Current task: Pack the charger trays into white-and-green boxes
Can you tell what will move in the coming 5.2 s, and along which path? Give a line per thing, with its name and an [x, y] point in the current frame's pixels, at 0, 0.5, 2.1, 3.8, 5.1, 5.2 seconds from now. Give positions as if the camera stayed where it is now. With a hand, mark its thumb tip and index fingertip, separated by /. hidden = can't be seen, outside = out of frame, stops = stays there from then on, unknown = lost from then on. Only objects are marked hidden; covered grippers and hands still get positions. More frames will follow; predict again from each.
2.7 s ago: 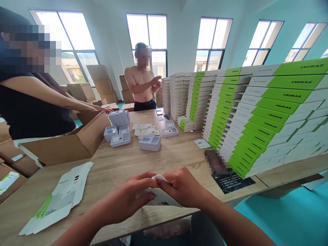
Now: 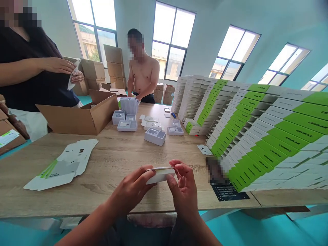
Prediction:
white-and-green box: [161, 176] [160, 177] [161, 173] [150, 151] [146, 144] [147, 144]
plastic charger tray: [175, 131] [175, 131] [175, 131] [175, 131] [176, 134] [179, 141]
left hand: [152, 182]/[156, 174] [153, 186]/[155, 178] [152, 176]/[153, 164] [147, 153]/[147, 147] [141, 149]/[141, 141] [142, 149]/[142, 141]
right hand: [170, 175]/[173, 169] [169, 174]/[166, 175] [170, 178]/[173, 167] [204, 144]/[206, 143] [175, 138]/[175, 136] [177, 145]/[177, 144]

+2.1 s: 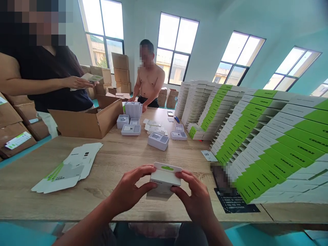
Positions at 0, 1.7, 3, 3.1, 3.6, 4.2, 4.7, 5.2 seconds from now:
white-and-green box: [164, 181] [154, 150] [143, 143] [143, 143] [153, 153] [161, 165] [162, 196] [157, 201]
plastic charger tray: [178, 135] [178, 135] [178, 139] [182, 146] [173, 181] [164, 166] [163, 195] hidden
left hand: [155, 184]/[155, 171] [150, 158]/[150, 152] [144, 154]/[144, 146] [145, 154]/[145, 146] [149, 161]/[152, 153] [158, 178]/[162, 168] [147, 208]/[151, 192] [139, 213]/[147, 214]
right hand: [173, 187]/[176, 175] [209, 150]/[211, 149] [178, 144]/[179, 141] [180, 151]/[180, 150] [180, 200]/[173, 187] [172, 179]/[181, 159] [170, 210]/[171, 198] [170, 211]/[167, 208]

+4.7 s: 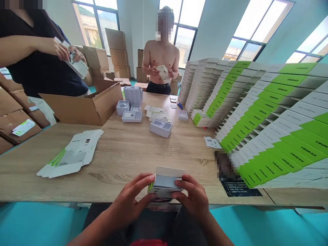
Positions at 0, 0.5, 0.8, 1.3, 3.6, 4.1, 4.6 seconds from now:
white-and-green box: [166, 186] [161, 192] [162, 191] [161, 191] [205, 110] [204, 112] [207, 111]
left hand: [150, 193]/[154, 179] [143, 199]/[151, 200] [149, 194]/[151, 194] [148, 195]/[156, 190] unknown
right hand: [174, 195]/[175, 184] [174, 198]/[172, 196] [169, 197]/[170, 194] [173, 201]/[170, 193] [178, 130]/[178, 131] [203, 113]/[205, 114] [184, 125]/[184, 127]

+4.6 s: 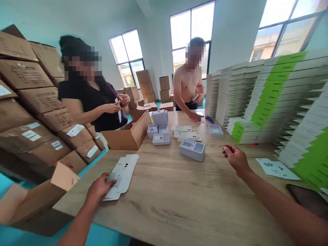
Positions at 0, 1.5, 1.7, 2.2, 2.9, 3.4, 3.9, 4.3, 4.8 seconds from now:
white-and-green box: [120, 176] [180, 202] [194, 202] [196, 196] [209, 204] [206, 210] [214, 219] [208, 204] [209, 210]
left hand: [112, 174]/[107, 174] [189, 206]/[188, 207] [197, 197]/[192, 199] [195, 187]/[199, 187] [196, 223]/[221, 202] [205, 224]/[229, 217] unknown
right hand: [220, 144]/[219, 146] [223, 201]/[205, 197] [222, 200]/[213, 206] [226, 207]/[217, 212] [250, 200]/[215, 197] [215, 209]/[223, 228] [222, 224]/[230, 239] [239, 227]/[231, 209] [228, 233]/[225, 233]

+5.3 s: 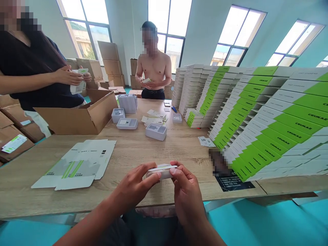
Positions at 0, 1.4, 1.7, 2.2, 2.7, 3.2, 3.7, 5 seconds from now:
white-and-green box: [162, 172] [158, 165] [158, 169] [141, 147] [141, 147] [149, 146] [134, 140] [144, 145]
plastic charger tray: [127, 123] [127, 123] [127, 123] [127, 123] [127, 123] [127, 123] [127, 123] [156, 152]
small white printed card: [206, 141] [206, 141] [206, 141] [200, 137] [183, 143] [155, 153] hidden hidden
left hand: [152, 178]/[158, 176] [146, 173]/[149, 163] [139, 165]/[141, 150] [146, 147]/[144, 141] [145, 147]/[142, 142] [143, 150]/[144, 142] [134, 143]/[129, 137] [136, 148]/[138, 142]
right hand: [171, 170]/[171, 173] [166, 171]/[164, 163] [169, 169]/[172, 157] [195, 138]/[196, 136] unknown

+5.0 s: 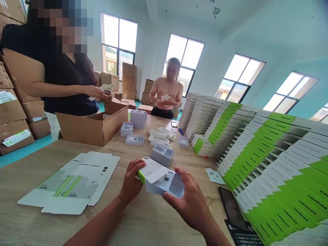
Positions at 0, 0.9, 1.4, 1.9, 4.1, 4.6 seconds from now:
white-and-green box: [153, 171] [172, 233] [175, 245] [174, 242] [202, 138] [205, 137]
plastic charger tray: [167, 184] [170, 218] hidden hidden hidden hidden
left hand: [144, 172]/[147, 166] [153, 239]/[157, 215] outside [159, 245]/[162, 228] [167, 193]/[176, 197] [93, 173]/[85, 167]
right hand: [167, 193]/[174, 169] [178, 242]/[178, 221] outside [180, 245]/[180, 241] [193, 145]/[196, 141] [165, 199]/[163, 197]

